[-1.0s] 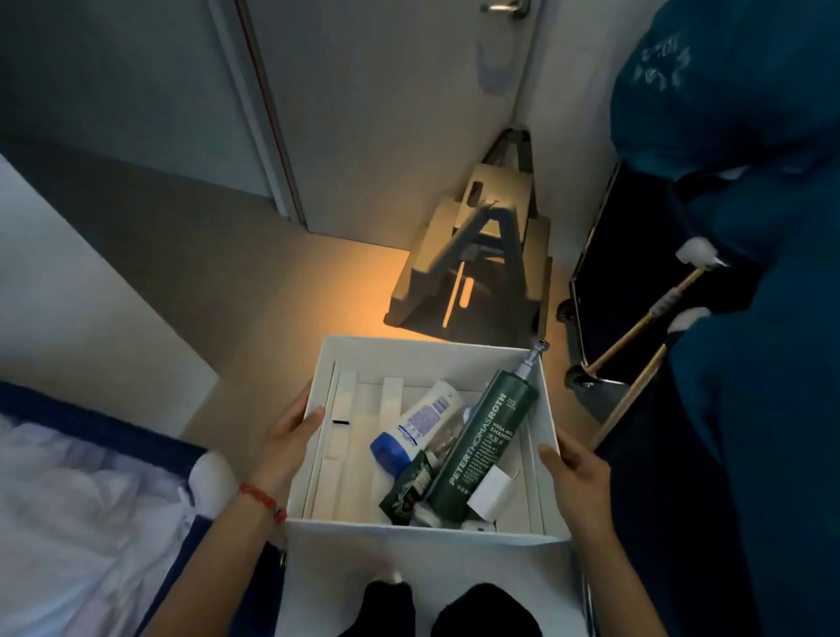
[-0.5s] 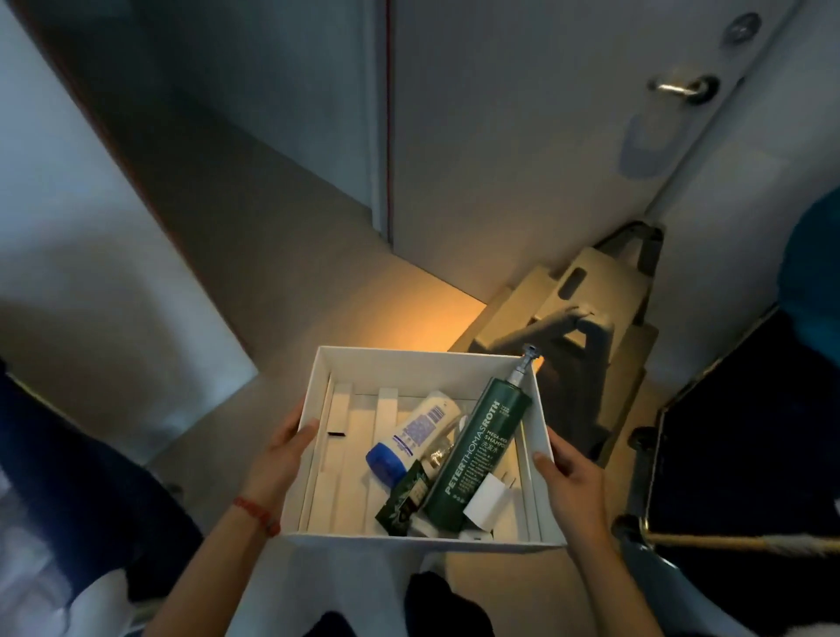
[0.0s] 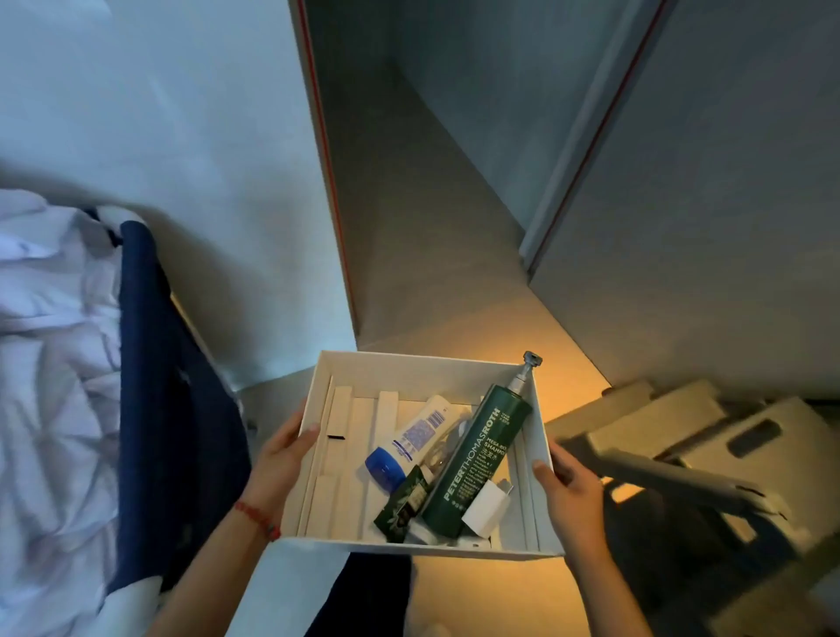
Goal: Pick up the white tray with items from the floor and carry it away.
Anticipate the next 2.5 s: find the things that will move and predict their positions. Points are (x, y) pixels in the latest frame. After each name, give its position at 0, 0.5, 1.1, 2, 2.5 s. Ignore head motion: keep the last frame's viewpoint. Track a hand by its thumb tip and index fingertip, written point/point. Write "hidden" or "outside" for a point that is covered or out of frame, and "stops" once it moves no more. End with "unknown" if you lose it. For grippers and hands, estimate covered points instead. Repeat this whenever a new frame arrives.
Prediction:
white tray with toiletries: (424, 454) (361, 343) (339, 345) (327, 383) (318, 380)
left hand: (319, 421)/(324, 391) (274, 333)/(267, 311) (281, 350)/(273, 335) (288, 387)/(280, 380) (279, 387)/(272, 379)
right hand: (535, 458)/(538, 426) (446, 334)/(446, 314) (396, 334)/(392, 315) (366, 371)/(362, 359) (356, 366)/(354, 354)

